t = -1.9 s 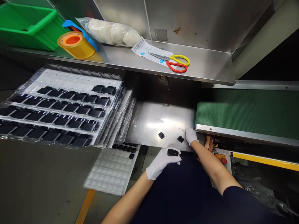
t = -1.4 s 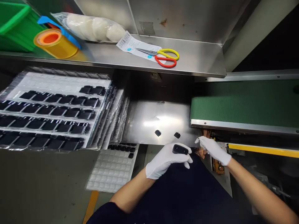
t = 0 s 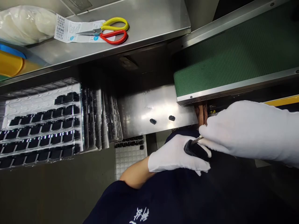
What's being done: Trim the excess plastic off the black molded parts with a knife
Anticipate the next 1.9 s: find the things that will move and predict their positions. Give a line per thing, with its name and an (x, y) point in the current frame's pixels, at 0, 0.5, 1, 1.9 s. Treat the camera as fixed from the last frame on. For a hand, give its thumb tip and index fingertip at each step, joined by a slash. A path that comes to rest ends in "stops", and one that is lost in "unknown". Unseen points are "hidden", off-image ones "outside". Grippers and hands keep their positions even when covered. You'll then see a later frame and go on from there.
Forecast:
black molded plastic part: (196, 150) (196, 152) (194, 149) (165, 137)
slim trimming knife: (199, 138) (204, 140) (205, 141) (186, 117)
left hand: (216, 175)/(210, 158) (213, 176)/(208, 161) (211, 171)/(207, 157) (176, 142)/(175, 132)
right hand: (208, 125)/(221, 128) (203, 141)/(228, 141) (208, 140)/(217, 135) (180, 113)/(181, 115)

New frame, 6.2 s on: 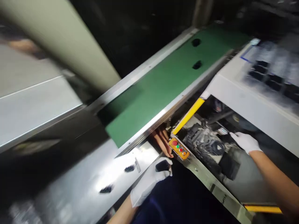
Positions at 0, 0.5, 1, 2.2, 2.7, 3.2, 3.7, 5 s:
black molded plastic part: (163, 166) (95, 217) outside outside outside outside outside outside
slim trimming knife: (137, 165) (137, 165) (132, 155) (168, 176) (152, 191) (151, 192) (146, 167) (129, 161)
left hand: (170, 174)/(172, 166) (109, 215)/(113, 201) outside outside outside outside outside outside

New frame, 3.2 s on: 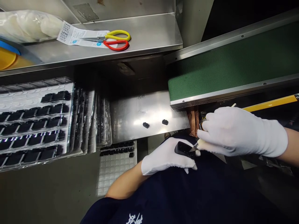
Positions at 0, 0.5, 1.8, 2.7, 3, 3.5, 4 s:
black molded plastic part: (185, 149) (184, 146) (143, 143) (262, 136) (291, 147) (279, 143) hidden
slim trimming knife: (201, 144) (205, 125) (169, 117) stops
left hand: (199, 167)/(200, 158) (197, 161)/(200, 152) (151, 148)/(157, 138) (213, 135)/(213, 140) (199, 128)/(199, 132) (204, 127)/(203, 132) (181, 129)/(180, 131)
right hand: (199, 140)/(215, 140) (200, 128)/(203, 125) (159, 118)/(162, 116) (257, 139)/(256, 131) (285, 147)/(288, 144) (273, 148)/(284, 140) (214, 135)/(214, 131)

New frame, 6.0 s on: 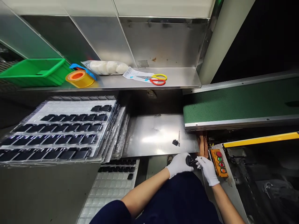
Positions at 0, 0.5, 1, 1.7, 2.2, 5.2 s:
black molded plastic part: (191, 161) (206, 190) (198, 174) (178, 167) (172, 164) (157, 143)
black molded plastic part: (175, 142) (175, 142) (175, 142) (175, 142) (175, 142) (180, 157)
black-handled tool with long metal tip: (200, 161) (206, 170) (205, 179) (198, 184) (196, 185) (203, 176)
left hand: (195, 174)/(193, 165) (208, 199)/(205, 188) (205, 180)/(200, 169) (175, 172)/(175, 167) (172, 169)/(171, 164) (181, 161)/(179, 157)
right hand: (197, 157)/(196, 160) (207, 174)/(203, 167) (204, 183)/(201, 177) (199, 188)/(204, 193) (198, 187)/(204, 192) (206, 184)/(208, 181)

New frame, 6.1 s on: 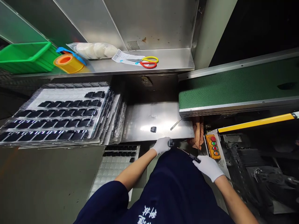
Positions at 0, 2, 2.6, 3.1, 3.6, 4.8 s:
black molded plastic part: hidden (154, 132) (138, 108) (152, 112) (154, 111) (149, 121)

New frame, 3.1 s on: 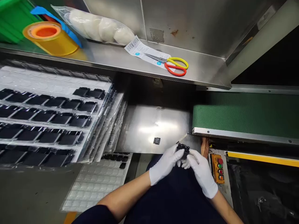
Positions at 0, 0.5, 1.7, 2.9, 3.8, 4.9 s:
black molded plastic part: (183, 151) (193, 160) (190, 180) (195, 195) (185, 186) (189, 186)
right hand: (187, 154)/(183, 152) (198, 158)/(189, 164) (191, 205)/(196, 199) (189, 201)/(190, 188) (192, 182)/(187, 177) (187, 197)/(184, 181)

